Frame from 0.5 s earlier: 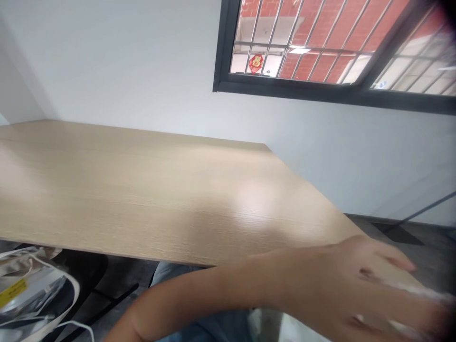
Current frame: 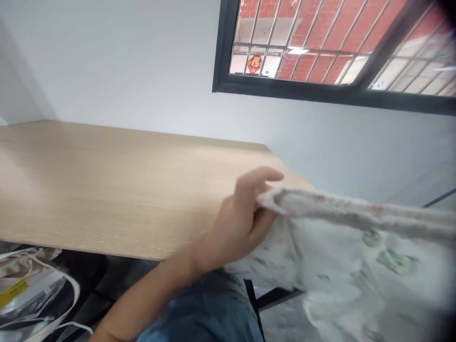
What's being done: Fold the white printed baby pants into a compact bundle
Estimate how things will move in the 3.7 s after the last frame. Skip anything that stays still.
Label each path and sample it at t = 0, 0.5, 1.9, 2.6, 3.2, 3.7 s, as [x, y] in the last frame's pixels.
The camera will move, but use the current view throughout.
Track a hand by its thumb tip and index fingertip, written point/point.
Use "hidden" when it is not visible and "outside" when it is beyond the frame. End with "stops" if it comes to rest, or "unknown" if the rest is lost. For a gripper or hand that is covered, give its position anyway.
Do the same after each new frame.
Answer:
white printed baby pants: [349, 261] [220, 219] [203, 205] [210, 207] [211, 207] [173, 218]
left hand: [272, 209]/[285, 182] [165, 179]/[179, 185] [163, 283]/[174, 257] [287, 292]/[275, 254] [266, 267]/[264, 271] [143, 247]/[151, 237]

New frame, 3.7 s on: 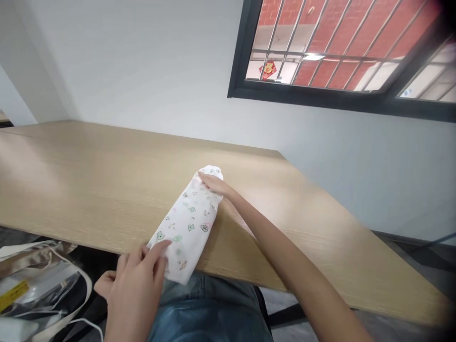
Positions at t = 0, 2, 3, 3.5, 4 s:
white printed baby pants: [189, 223] [230, 274] [225, 240] [223, 236] [226, 253]
left hand: [160, 252]/[167, 242] [202, 314]/[209, 305] [243, 207]/[249, 203] [216, 224]/[224, 217] [209, 258]/[211, 262]
right hand: [200, 174]/[196, 175] [278, 341]/[256, 304] [221, 308]/[207, 270] [234, 251]/[227, 235] [252, 273]/[242, 258]

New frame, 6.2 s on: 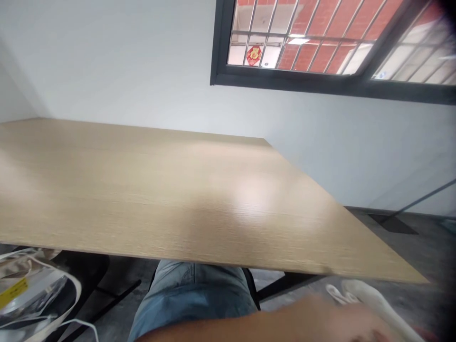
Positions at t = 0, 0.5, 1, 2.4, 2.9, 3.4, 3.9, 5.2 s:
white printed baby pants: hidden [380, 321] [223, 226] [209, 207] [207, 207] [210, 204] [211, 207] [210, 226]

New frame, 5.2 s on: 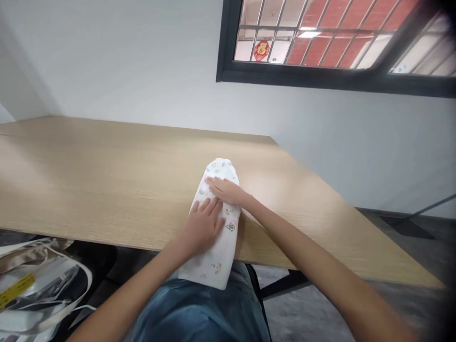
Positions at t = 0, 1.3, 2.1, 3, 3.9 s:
white printed baby pants: [216, 223] [215, 251] [216, 213] [214, 224] [218, 218]
left hand: [222, 220]/[223, 205] [188, 274]/[196, 278] [221, 225]/[239, 219] [192, 267]/[209, 222] [215, 215]/[218, 198]

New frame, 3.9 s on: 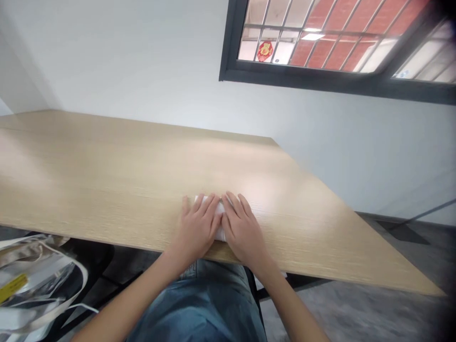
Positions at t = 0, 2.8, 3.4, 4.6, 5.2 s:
white printed baby pants: [218, 219] [239, 220] [220, 208] [214, 203] [221, 200]
left hand: [215, 215]/[218, 198] [182, 157]/[201, 151] [201, 181]/[201, 173] [192, 261]/[191, 241] [308, 298]/[292, 254]
right hand: [228, 213]/[221, 198] [357, 214]/[325, 211] [240, 182]/[236, 179] [200, 167]/[197, 165] [235, 179]/[228, 176]

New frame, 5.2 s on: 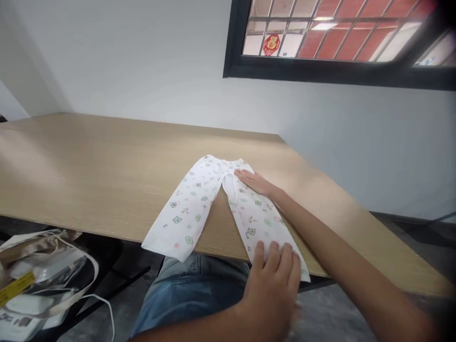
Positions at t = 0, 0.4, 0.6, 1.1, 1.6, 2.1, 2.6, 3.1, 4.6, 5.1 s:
white printed baby pants: [224, 198] [228, 200] [215, 197] [186, 207] [219, 220] [219, 216] [220, 215] [218, 247] [218, 215] [227, 229]
left hand: [315, 298]/[298, 253] [294, 269]/[297, 270] [240, 238]/[243, 221] [158, 238]/[166, 229] [227, 210]/[229, 203] [216, 300]/[227, 263] [191, 248]/[210, 248] [190, 280]/[198, 266] [207, 235]/[218, 216] [205, 220]/[198, 236]

